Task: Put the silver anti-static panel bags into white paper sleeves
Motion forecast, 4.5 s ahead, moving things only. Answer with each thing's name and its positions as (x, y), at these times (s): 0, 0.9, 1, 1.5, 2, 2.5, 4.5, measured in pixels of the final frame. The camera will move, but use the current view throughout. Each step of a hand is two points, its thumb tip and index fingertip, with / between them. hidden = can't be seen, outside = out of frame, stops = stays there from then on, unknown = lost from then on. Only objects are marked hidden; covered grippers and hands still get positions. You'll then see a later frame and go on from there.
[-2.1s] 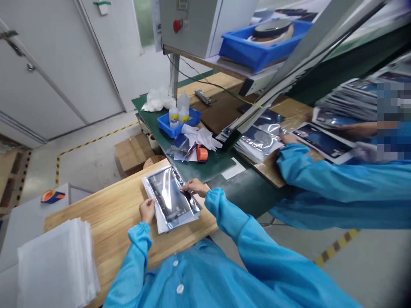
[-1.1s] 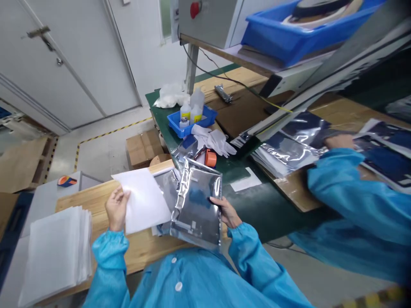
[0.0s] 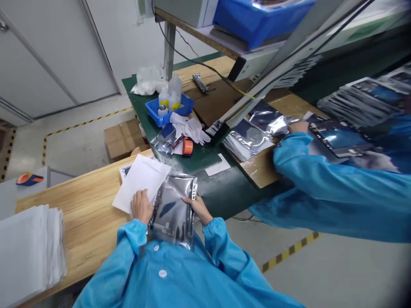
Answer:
silver anti-static panel bag: (174, 210) (169, 195) (165, 198) (159, 207) (155, 227) (157, 228) (130, 197)
white paper sleeve: (141, 184) (142, 181) (135, 184) (134, 184) (143, 201) (147, 202) (81, 198)
left hand: (149, 201)/(147, 190) (135, 219)/(125, 217) (124, 208)/(121, 206) (125, 201)/(123, 198) (122, 206)/(127, 204) (132, 212)/(131, 211) (113, 202)/(116, 194)
right hand: (181, 198)/(184, 195) (170, 189)/(171, 187) (165, 193)/(165, 191) (161, 202)/(162, 196) (169, 182)/(170, 187) (173, 196)/(177, 198) (115, 209)/(117, 203)

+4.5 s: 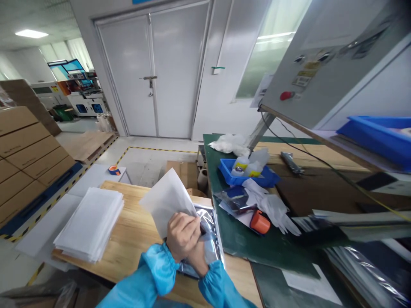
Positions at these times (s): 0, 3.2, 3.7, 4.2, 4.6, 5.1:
white paper sleeve: (168, 204) (165, 210) (167, 233) (175, 240) (178, 243) (171, 255)
left hand: (197, 225)/(205, 220) (166, 213)/(165, 204) (153, 205)/(149, 203) (150, 212)/(145, 208) (148, 224)/(160, 205) (176, 233)/(175, 230)
right hand: (182, 230)/(183, 226) (168, 219)/(171, 217) (181, 226)/(184, 225) (188, 236)/(191, 226) (193, 235)/(191, 226) (174, 241)/(175, 245)

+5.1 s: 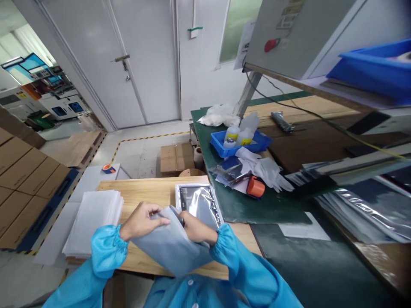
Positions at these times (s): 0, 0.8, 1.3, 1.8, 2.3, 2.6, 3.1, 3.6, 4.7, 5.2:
white paper sleeve: (170, 244) (145, 218) (140, 231) (90, 225) (87, 221) (92, 217) stops
silver anti-static panel bag: (200, 208) (200, 208) (200, 208) (200, 208) (200, 208) (200, 212) (200, 212) (195, 210) (238, 269) (221, 244)
white paper sleeve: hidden hidden hidden hidden (180, 214) (180, 214) (180, 209) (174, 200) (192, 190) (193, 195)
left hand: (171, 222)/(170, 218) (137, 211)/(135, 210) (117, 253)/(121, 247) (57, 246)/(60, 245) (102, 223)/(101, 218) (161, 214)/(160, 215) (184, 206)/(182, 207) (181, 205)/(177, 202) (208, 202)/(211, 204) (188, 217)/(189, 207)
right hand: (172, 229)/(174, 232) (161, 220)/(159, 220) (145, 211)/(147, 216) (96, 218)/(104, 215) (152, 236)/(158, 237) (207, 209)/(212, 211) (213, 210)/(220, 213) (215, 205)/(220, 206) (257, 259)/(257, 258) (236, 237)/(238, 237)

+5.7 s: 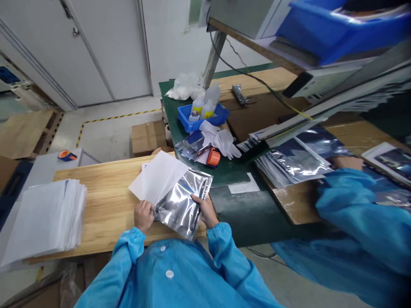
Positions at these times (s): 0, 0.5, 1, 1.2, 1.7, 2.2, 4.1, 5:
silver anti-static panel bag: (184, 202) (182, 192) (179, 194) (178, 193) (169, 192) (129, 223) hidden (149, 232)
white paper sleeve: (158, 179) (154, 177) (153, 175) (153, 171) (138, 174) (89, 208) (131, 181) (120, 227)
left hand: (148, 209)/(153, 212) (162, 221)/(158, 220) (137, 194)/(137, 195) (139, 200)/(136, 198) (131, 202)/(131, 199) (95, 230)/(86, 224) (116, 237)/(116, 229) (129, 258)/(112, 252)
right hand: (191, 196)/(194, 194) (181, 190)/(183, 191) (179, 190)/(180, 189) (178, 191)/(179, 190) (165, 191)/(167, 190) (131, 206)/(132, 208) unknown

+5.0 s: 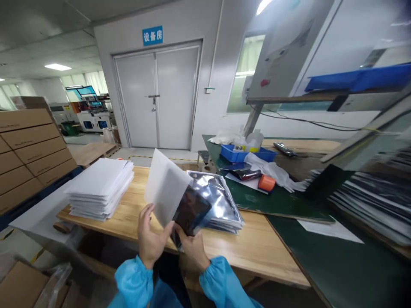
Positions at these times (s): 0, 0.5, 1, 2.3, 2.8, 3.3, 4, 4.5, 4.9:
silver anti-static panel bag: (191, 210) (171, 206) (191, 205) hidden (222, 199) (213, 206) (198, 217) (194, 227) hidden
white paper sleeve: (166, 187) (140, 178) (167, 181) (154, 193) (192, 185) (179, 201) (172, 235) (173, 239) (172, 245)
left hand: (167, 219)/(153, 204) (153, 184)/(155, 178) (161, 206)/(160, 201) (178, 207)/(181, 208) (169, 233)/(171, 239) (143, 208)/(142, 204) (154, 199)/(152, 184) (173, 211)/(172, 206) (182, 216)/(182, 212)
right hand: (176, 224)/(176, 221) (160, 221)/(161, 228) (167, 217)/(169, 215) unknown

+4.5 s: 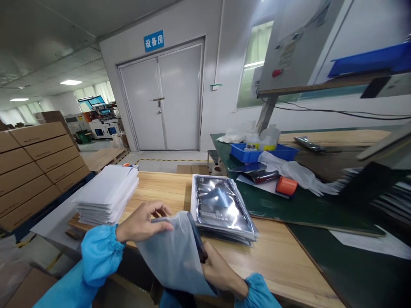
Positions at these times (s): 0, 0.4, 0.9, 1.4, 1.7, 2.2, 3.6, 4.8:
silver anti-static panel bag: (198, 240) hidden hidden hidden hidden hidden (182, 271) hidden
white paper sleeve: (173, 254) (170, 263) (149, 231) (169, 270) (179, 286) outside outside (148, 289)
left hand: (171, 225)/(171, 218) (181, 230)/(182, 226) (130, 202)/(131, 201) (147, 254)/(151, 250) (157, 276)/(160, 270) (146, 266)/(147, 263) (145, 278)/(147, 272) (160, 278)/(158, 278)

